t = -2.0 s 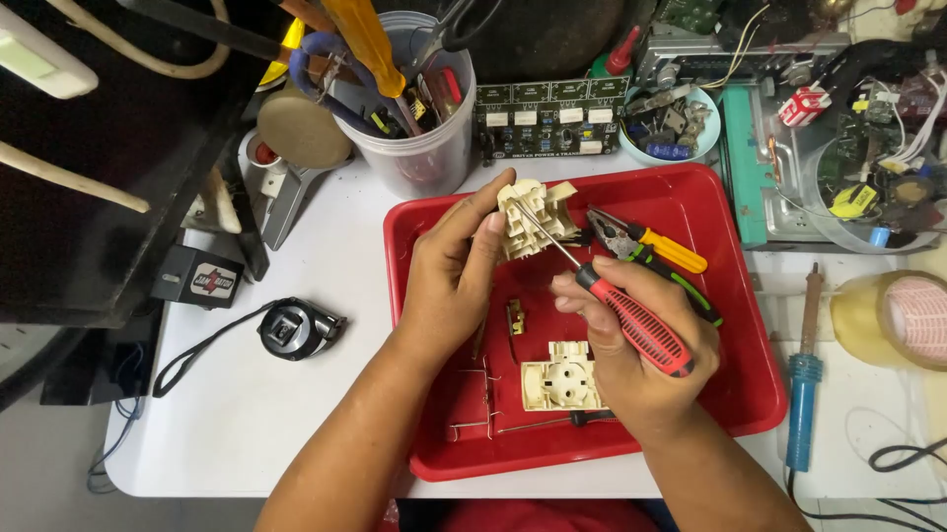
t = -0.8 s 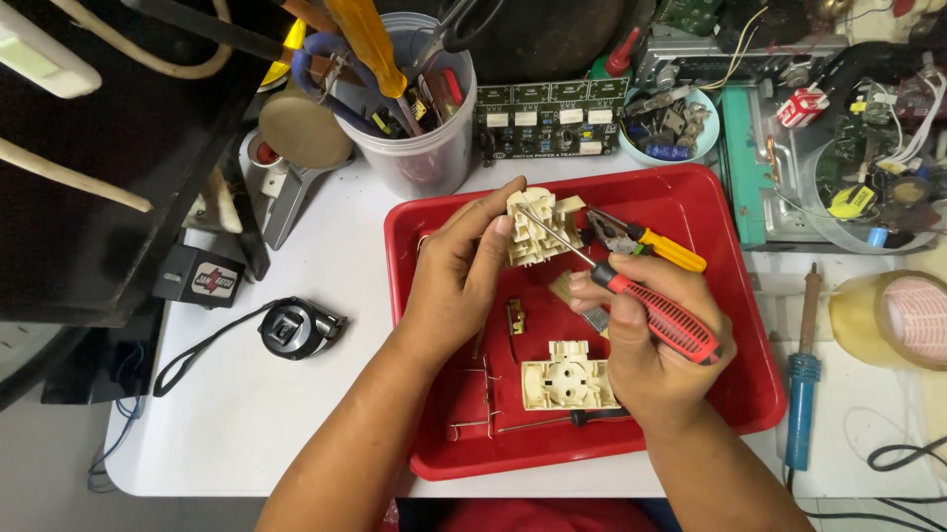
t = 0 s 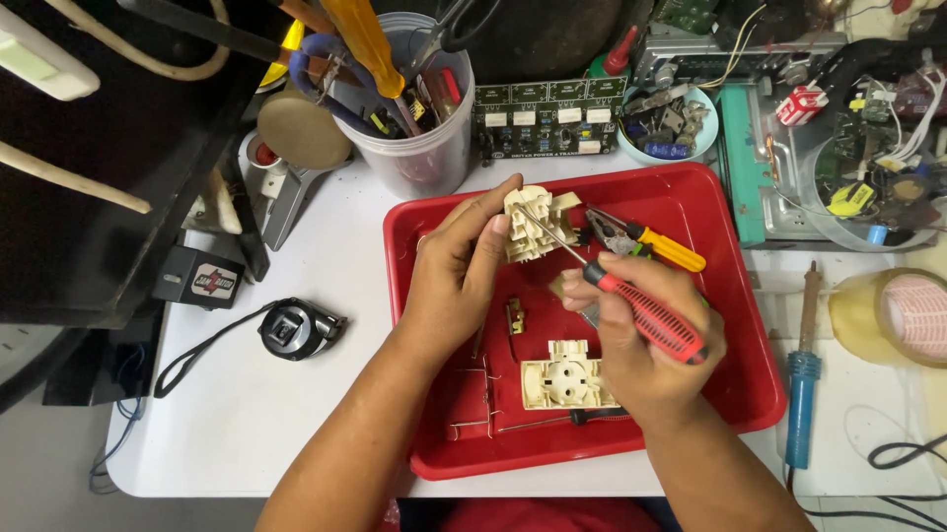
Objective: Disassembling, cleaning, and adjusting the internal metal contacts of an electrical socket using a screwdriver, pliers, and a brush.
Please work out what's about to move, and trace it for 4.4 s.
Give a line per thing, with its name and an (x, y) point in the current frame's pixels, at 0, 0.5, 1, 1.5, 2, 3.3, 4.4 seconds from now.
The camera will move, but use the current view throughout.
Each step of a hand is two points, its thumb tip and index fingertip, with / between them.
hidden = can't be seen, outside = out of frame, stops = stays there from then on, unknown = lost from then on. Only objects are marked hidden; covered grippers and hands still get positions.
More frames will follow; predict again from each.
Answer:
red and black screwdriver: (620, 293) (624, 288) (626, 301) (613, 300) (616, 295) (596, 308) (619, 285)
right hand: (608, 301)/(605, 260) (611, 299)/(614, 260) (613, 310)/(618, 271) (597, 311)/(605, 274) (605, 309)/(604, 266) (573, 314)/(590, 284) (608, 294)/(611, 261)

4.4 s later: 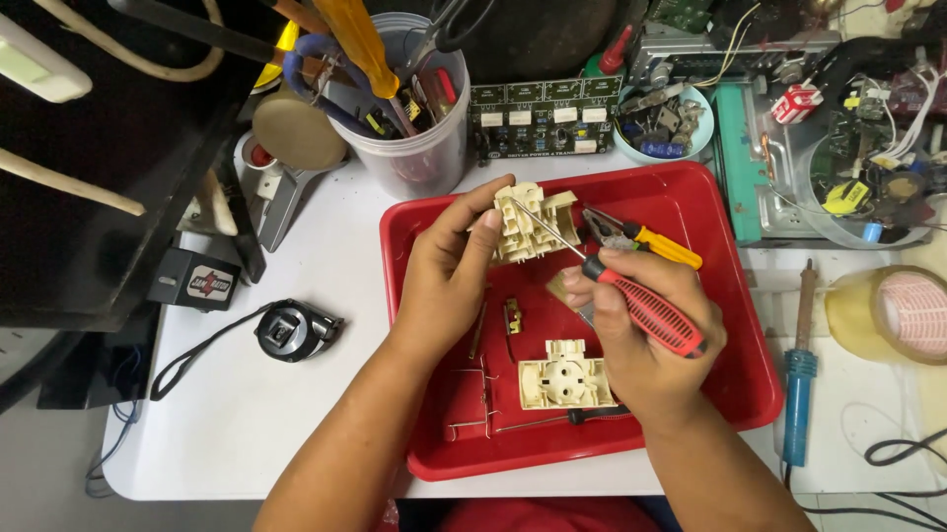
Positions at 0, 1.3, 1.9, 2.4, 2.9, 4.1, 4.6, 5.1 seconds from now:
cream plastic socket housing with ribbed compartments: (533, 222) (526, 213) (528, 214) (528, 213) (529, 215) (528, 227) (523, 226) (507, 220)
red and black screwdriver: (616, 284) (627, 275) (665, 259) (620, 291) (629, 280) (659, 266) (632, 269) (628, 285)
left hand: (496, 217)/(510, 181) (499, 218)/(506, 176) (503, 222)/(513, 180) (503, 223)/(510, 181) (501, 220)/(512, 179) (494, 218)/(504, 192) (484, 213)/(491, 198) (505, 225)/(499, 192)
right hand: (605, 292)/(607, 259) (618, 279)/(614, 251) (676, 261)/(661, 235) (609, 291)/(612, 264) (626, 280)/(618, 256) (661, 274)/(659, 240) (617, 280)/(621, 238) (613, 285)/(618, 251)

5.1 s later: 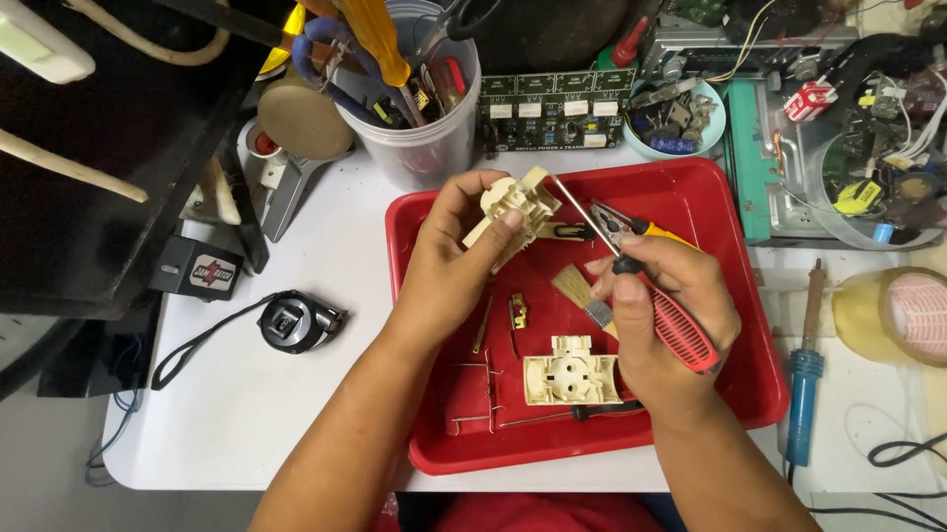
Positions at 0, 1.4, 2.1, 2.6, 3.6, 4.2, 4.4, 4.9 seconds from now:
cream plastic socket housing with ribbed compartments: (516, 213) (507, 214) (509, 218) (510, 217) (525, 232) (523, 228) (522, 233) (515, 221)
red and black screwdriver: (641, 281) (639, 284) (637, 285) (634, 289) (692, 272) (648, 297) (664, 288) (627, 312)
left hand: (515, 218)/(509, 185) (533, 224)/(529, 191) (537, 227)/(533, 194) (537, 230)/(534, 192) (528, 234)/(543, 207) (530, 233)/(540, 203) (528, 236)/(542, 209) (537, 235)/(538, 198)
right hand: (625, 281)/(631, 247) (632, 274)/(611, 252) (628, 273)/(608, 251) (622, 273)/(604, 256) (701, 248)/(654, 251) (649, 276)/(614, 265) (665, 260)/(621, 265) (613, 288)/(594, 275)

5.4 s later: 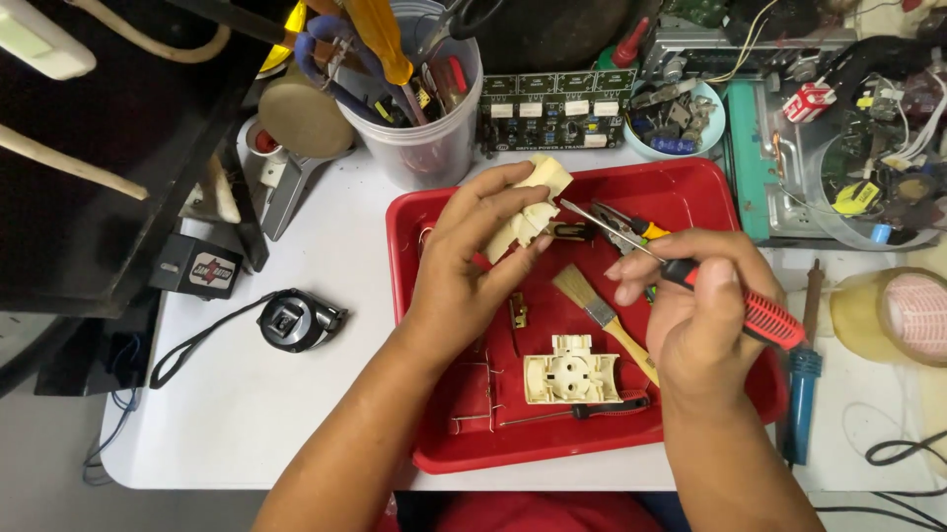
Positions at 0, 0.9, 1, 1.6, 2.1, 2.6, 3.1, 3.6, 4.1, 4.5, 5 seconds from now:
cream plastic socket housing with ribbed compartments: (530, 207) (532, 196) (531, 196) (535, 194) (544, 197) (542, 197) (513, 206) (513, 202) (498, 204) (508, 193) (524, 194)
red and black screwdriver: (692, 278) (682, 295) (681, 300) (675, 310) (683, 323) (679, 318) (639, 352) (641, 358) (773, 334) (824, 327) (801, 320)
wooden paintbrush with green tip: (602, 313) (602, 313) (602, 313) (602, 313) (602, 313) (602, 313) (599, 312) (604, 313) (685, 251) (708, 257) (677, 254)
left hand: (544, 239)/(545, 194) (526, 249)/(501, 165) (527, 250)/(505, 165) (522, 246)/(518, 171) (535, 235)/(535, 183) (535, 239)/(528, 232) (513, 216)/(514, 188) (503, 209)/(501, 192) (504, 221)/(493, 198) (534, 239)/(492, 156) (529, 229)/(509, 158)
right hand: (717, 262)/(662, 253) (692, 279)/(646, 269) (689, 282)/(641, 272) (681, 288)/(638, 283) (686, 302)/(645, 299) (690, 295)/(641, 292) (640, 368)/(633, 335) (649, 376)/(659, 350) (730, 325)/(731, 295) (727, 329)/(713, 277) (757, 245)/(765, 238)

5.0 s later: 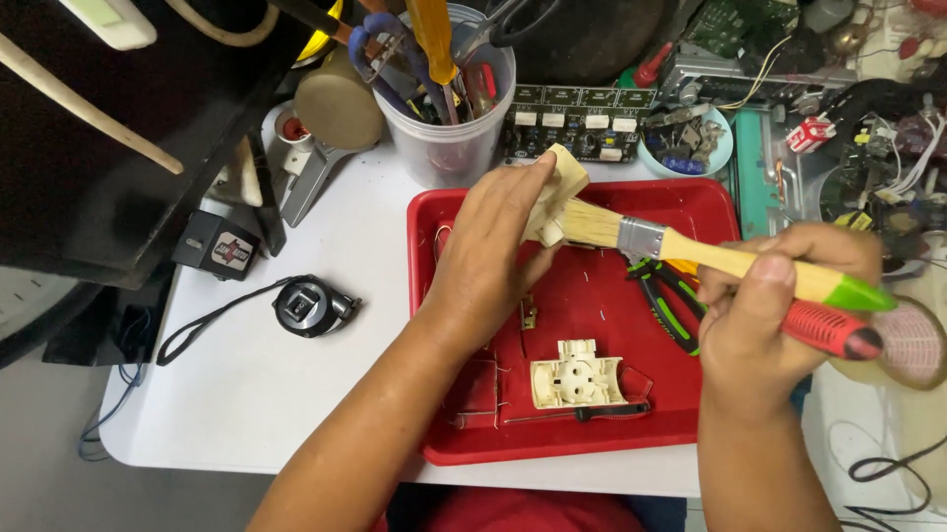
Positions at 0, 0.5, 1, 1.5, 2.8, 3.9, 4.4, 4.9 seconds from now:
cream plastic socket housing with ribbed compartments: (555, 195) (560, 193) (564, 194) (563, 194) (549, 228) (539, 233) (530, 260) (539, 252)
red and black screwdriver: (814, 327) (742, 369) (775, 389) (723, 375) (693, 369) (750, 287) (663, 296) (784, 310)
wooden paintbrush with green tip: (710, 256) (669, 281) (696, 284) (660, 303) (626, 273) (685, 243) (642, 290) (601, 303)
left hand: (553, 230)/(547, 159) (559, 234)/(558, 166) (561, 238)/(560, 169) (560, 242)/(559, 167) (521, 201)/(550, 194) (495, 181)/(533, 206) (510, 179)/(569, 233) (514, 181)/(569, 227)
right hand: (777, 255)/(782, 250) (698, 298)/(686, 279) (736, 315)/(725, 283) (676, 302)/(667, 295) (641, 307)/(647, 277) (704, 241)/(696, 236) (621, 271)/(660, 289) (756, 261)/(714, 223)

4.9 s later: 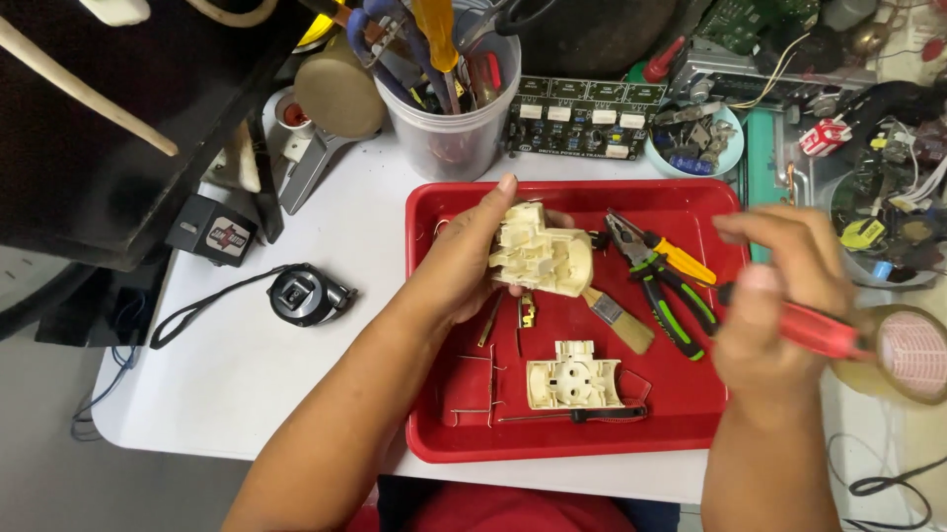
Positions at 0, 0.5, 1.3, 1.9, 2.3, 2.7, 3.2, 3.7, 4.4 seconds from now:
cream plastic socket housing with ribbed compartments: (540, 251) (547, 243) stops
red and black screwdriver: (792, 321) (764, 269) (733, 305) (730, 270) (746, 302) (727, 283) (674, 296) (672, 308) (623, 295)
left hand: (516, 178)/(572, 226) (523, 187)/(515, 255) (529, 195)/(498, 245) (526, 193)/(520, 241) (522, 190)/(518, 238) (524, 193)/(531, 235) (527, 193)/(549, 233) (528, 194)/(522, 239) (539, 206)/(556, 233)
right hand: (764, 269)/(722, 227) (734, 267)/(710, 231) (749, 291)/(680, 269) (756, 279)/(707, 241) (721, 320)/(783, 275) (702, 287)/(748, 274) (679, 296)/(690, 282) (671, 320)/(694, 292) (604, 310)/(619, 280)

